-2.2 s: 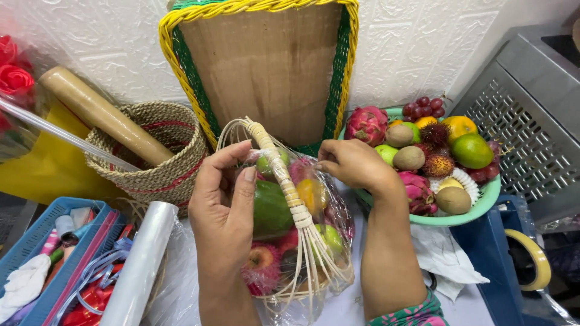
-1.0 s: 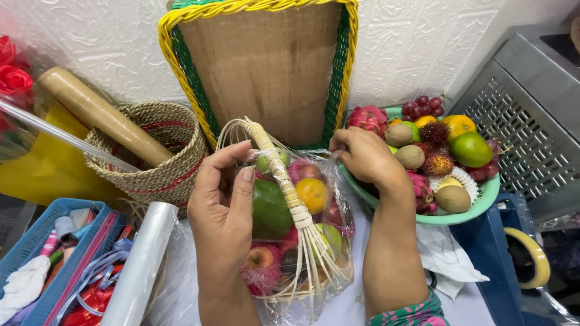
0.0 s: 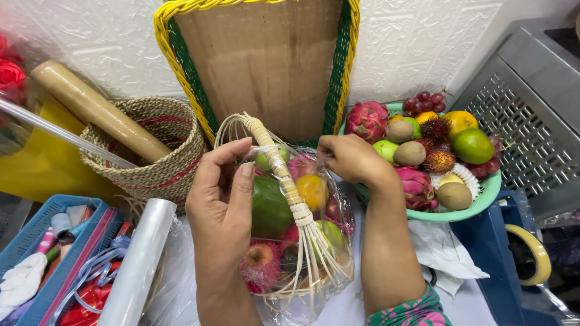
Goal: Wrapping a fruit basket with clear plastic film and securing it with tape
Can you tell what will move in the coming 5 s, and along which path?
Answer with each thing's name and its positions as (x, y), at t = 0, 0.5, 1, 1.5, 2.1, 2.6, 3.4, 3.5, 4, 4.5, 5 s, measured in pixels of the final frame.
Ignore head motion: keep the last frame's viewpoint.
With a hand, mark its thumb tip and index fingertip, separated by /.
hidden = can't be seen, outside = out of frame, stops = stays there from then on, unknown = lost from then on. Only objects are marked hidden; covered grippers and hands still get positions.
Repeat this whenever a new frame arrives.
left hand: (248, 165)/(247, 143) (239, 162)/(238, 142) (236, 161)/(235, 142) (236, 163)/(238, 143) (239, 164)/(238, 145) (236, 186)/(250, 177) (260, 164)/(241, 123) (264, 164)/(243, 122) (260, 165)/(242, 124) stops
right hand: (331, 160)/(326, 158) (327, 162)/(315, 155) (333, 152)/(319, 147) (348, 131)/(335, 122) (323, 154)/(321, 156) (328, 154)/(324, 154) (327, 153)/(324, 153) (327, 154)/(324, 153) (321, 159)/(323, 156) stops

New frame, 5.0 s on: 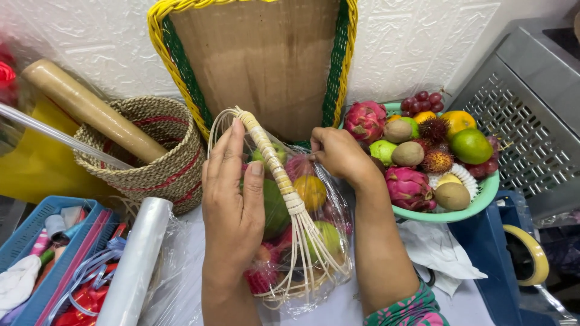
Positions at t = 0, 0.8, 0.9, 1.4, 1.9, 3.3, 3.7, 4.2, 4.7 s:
clear plastic film sheet: (294, 216) (285, 219) (282, 216) (277, 207) (279, 214) (287, 230) (283, 233) (282, 239) (284, 242)
left hand: (255, 165)/(239, 122) (189, 291)/(146, 214) (131, 311)/(121, 257) outside (264, 290)/(260, 286) outside (260, 321)/(260, 319) (237, 319)/(242, 315) (216, 319)/(227, 317)
right hand: (314, 157)/(319, 153) (317, 157)/(314, 158) (319, 159)/(311, 158) (315, 155)/(307, 154) (317, 155)/(308, 155) (329, 148)/(317, 131) (336, 136)/(326, 133) (373, 173)/(366, 165) (347, 288)/(346, 293)

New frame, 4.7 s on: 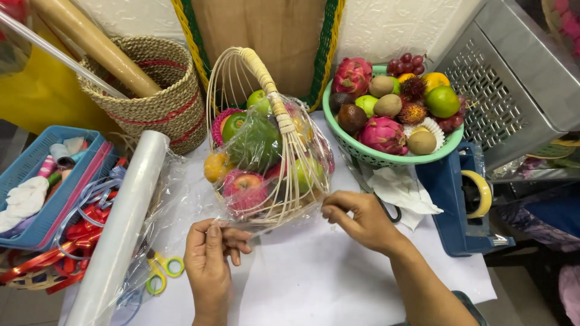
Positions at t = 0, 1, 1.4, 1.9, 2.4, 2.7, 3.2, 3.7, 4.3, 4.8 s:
left hand: (213, 229)/(222, 230) (283, 236)/(271, 223) (268, 232)/(268, 227) (265, 234)/(265, 224) (290, 232)/(290, 226) (278, 227)/(283, 221) (270, 228)/(269, 233) (268, 229)/(271, 225) (268, 232)/(269, 229) (279, 234)/(273, 223)
right hand: (325, 209)/(324, 214) (293, 238)/(285, 226) (297, 246)/(292, 238) (303, 231)/(301, 225) (303, 230)/(297, 219) (302, 231)/(298, 223) (301, 232)/(302, 230) (301, 232)/(296, 219) (302, 237)/(291, 218) (303, 236)/(287, 219)

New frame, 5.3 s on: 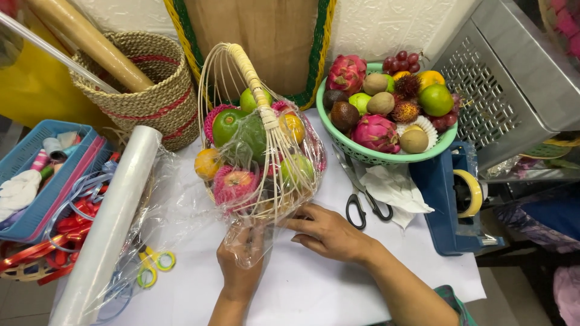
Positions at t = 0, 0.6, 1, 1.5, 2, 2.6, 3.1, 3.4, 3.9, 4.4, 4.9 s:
left hand: (260, 227)/(261, 223) (254, 224)/(252, 223) (257, 223)/(240, 216) (254, 228)/(238, 222) (257, 226)/(240, 226) (256, 221)/(241, 231) (257, 221)/(242, 222) (258, 220)/(243, 220) (257, 219)/(242, 230) (255, 221)/(244, 223) (255, 221)/(244, 221)
right hand: (295, 237)/(280, 221) (293, 235)/(278, 216) (293, 234)/(282, 217) (293, 235)/(285, 223) (291, 233)/(285, 219) (290, 236)/(285, 223) (290, 236)/(283, 225) (288, 239)/(285, 229) (273, 285)/(292, 275) (276, 258)/(297, 256) (281, 246)/(301, 246)

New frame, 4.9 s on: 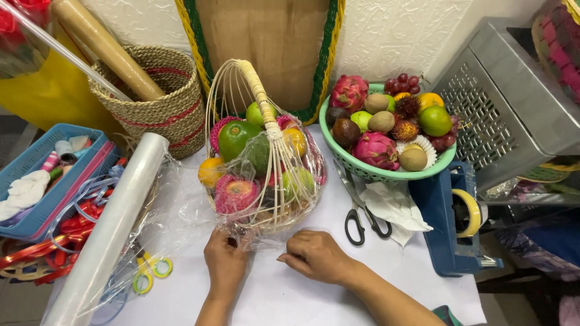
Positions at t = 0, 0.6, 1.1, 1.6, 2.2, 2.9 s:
left hand: (254, 231)/(243, 230) (254, 229)/(243, 239) (262, 234)/(245, 238) (275, 238)/(265, 237) (261, 234)/(253, 240) (256, 232)/(249, 234)
right hand: (279, 256)/(300, 257) (280, 249)/(277, 232) (281, 248)/(280, 235) (277, 251)/(280, 243) (280, 250)/(278, 236) (280, 249)/(276, 234)

